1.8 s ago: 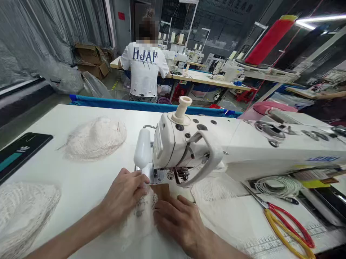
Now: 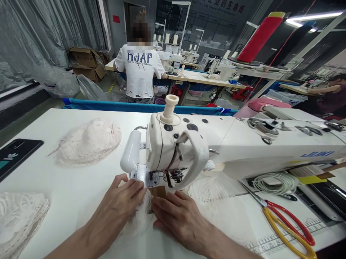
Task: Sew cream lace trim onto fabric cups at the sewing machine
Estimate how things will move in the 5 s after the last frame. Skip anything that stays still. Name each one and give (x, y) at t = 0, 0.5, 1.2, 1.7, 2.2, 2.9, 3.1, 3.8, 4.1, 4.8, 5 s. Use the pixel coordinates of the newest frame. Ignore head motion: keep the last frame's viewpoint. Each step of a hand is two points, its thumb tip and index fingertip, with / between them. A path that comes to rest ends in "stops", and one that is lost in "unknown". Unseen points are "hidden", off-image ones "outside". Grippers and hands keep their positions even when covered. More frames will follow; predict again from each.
cream lace and mesh cup: (142, 214) (140, 194) (139, 185) (142, 186) (141, 174) (141, 175) (143, 176) (143, 199) (150, 198) (148, 190) (149, 191)
left hand: (141, 191)/(148, 196) (139, 178)/(145, 189) (142, 186)/(147, 196) (145, 197)/(142, 203) (145, 197)/(147, 197) (146, 198)/(146, 197) (144, 190)/(150, 186) (155, 232)/(154, 214) (154, 205)/(154, 194) (157, 210)/(156, 196) (159, 211)/(157, 197)
right hand: (153, 223)/(154, 210) (152, 215)/(153, 194) (152, 217)/(152, 196) (152, 213)/(153, 200) (155, 211)/(154, 188) (154, 211)/(154, 191) (151, 210)/(152, 189) (152, 233)/(154, 207) (156, 210)/(156, 190) (154, 228)/(157, 203) (153, 225)/(155, 201)

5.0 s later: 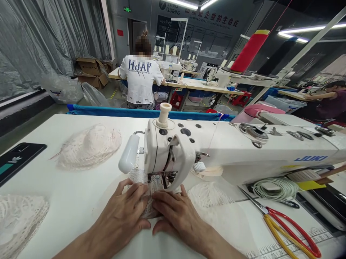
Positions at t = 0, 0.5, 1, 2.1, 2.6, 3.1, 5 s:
cream lace and mesh cup: (147, 194) (145, 189) (142, 179) (138, 175) (151, 245) (147, 246) (143, 203)
left hand: (156, 215)/(155, 200) (156, 211)/(156, 201) (155, 200)/(157, 193) (151, 198)/(151, 191) outside/(155, 243) (146, 204)/(140, 222) (139, 180)/(142, 189)
right hand: (150, 229)/(152, 205) (161, 208)/(155, 210) (154, 212)/(154, 195) (154, 212)/(153, 200) (156, 211)/(154, 204) (156, 218)/(157, 199) (152, 210)/(156, 194)

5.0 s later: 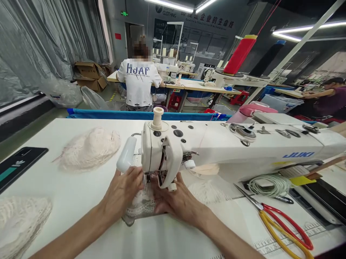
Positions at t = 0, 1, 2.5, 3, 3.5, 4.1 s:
cream lace and mesh cup: (142, 201) (145, 192) (145, 185) (143, 182) (142, 182) (139, 177)
left hand: (138, 180)/(141, 188) (146, 201)/(151, 206) (146, 192)/(152, 189) (143, 198)/(151, 197) (144, 199)/(151, 197) (144, 197)/(148, 191)
right hand: (151, 208)/(154, 193) (158, 202)/(155, 208) (150, 201)/(152, 184) (159, 197)/(165, 194) (151, 212)/(154, 195) (150, 210)/(153, 192)

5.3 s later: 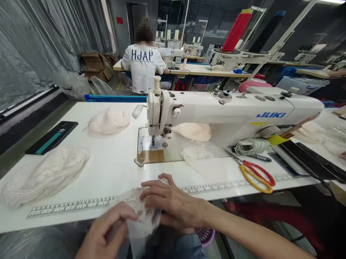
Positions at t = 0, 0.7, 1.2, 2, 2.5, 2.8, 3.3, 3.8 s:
cream lace and mesh cup: (142, 214) outside outside outside outside outside (157, 258) (155, 251)
left hand: (131, 218)/(136, 221) (149, 241)/(144, 233) (178, 241)/(176, 235) (165, 240)/(177, 235) (157, 248)/(157, 229) (153, 246)/(156, 233) outside (156, 249)/(155, 254)
right hand: (152, 222)/(145, 211) outside (173, 245)/(174, 251) (181, 235)/(188, 243) (183, 228)/(178, 245) outside/(183, 258) outside (161, 250)/(164, 245)

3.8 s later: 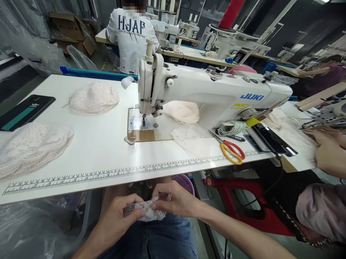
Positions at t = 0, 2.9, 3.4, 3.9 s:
cream lace and mesh cup: (146, 210) (118, 123) (122, 118) (124, 119)
left hand: (146, 208)/(145, 213) (142, 127)/(142, 123) unknown
right hand: (151, 208)/(153, 205) (151, 133)/(148, 137) (152, 130)/(145, 127) (151, 132)/(147, 132)

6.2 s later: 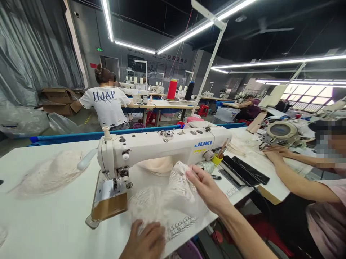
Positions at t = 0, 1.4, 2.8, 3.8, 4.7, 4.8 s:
cream lace and mesh cup: (181, 187) (160, 194) stops
cream lace and mesh cup: (149, 209) outside outside outside (109, 223) (108, 222)
left hand: (166, 243)/(171, 241) (97, 225)/(103, 208) outside outside (106, 202)/(103, 207) (105, 201)/(104, 206)
right hand: (182, 173)/(183, 182) (112, 234)/(117, 212) outside outside (118, 201)/(116, 204) (111, 215)/(114, 210)

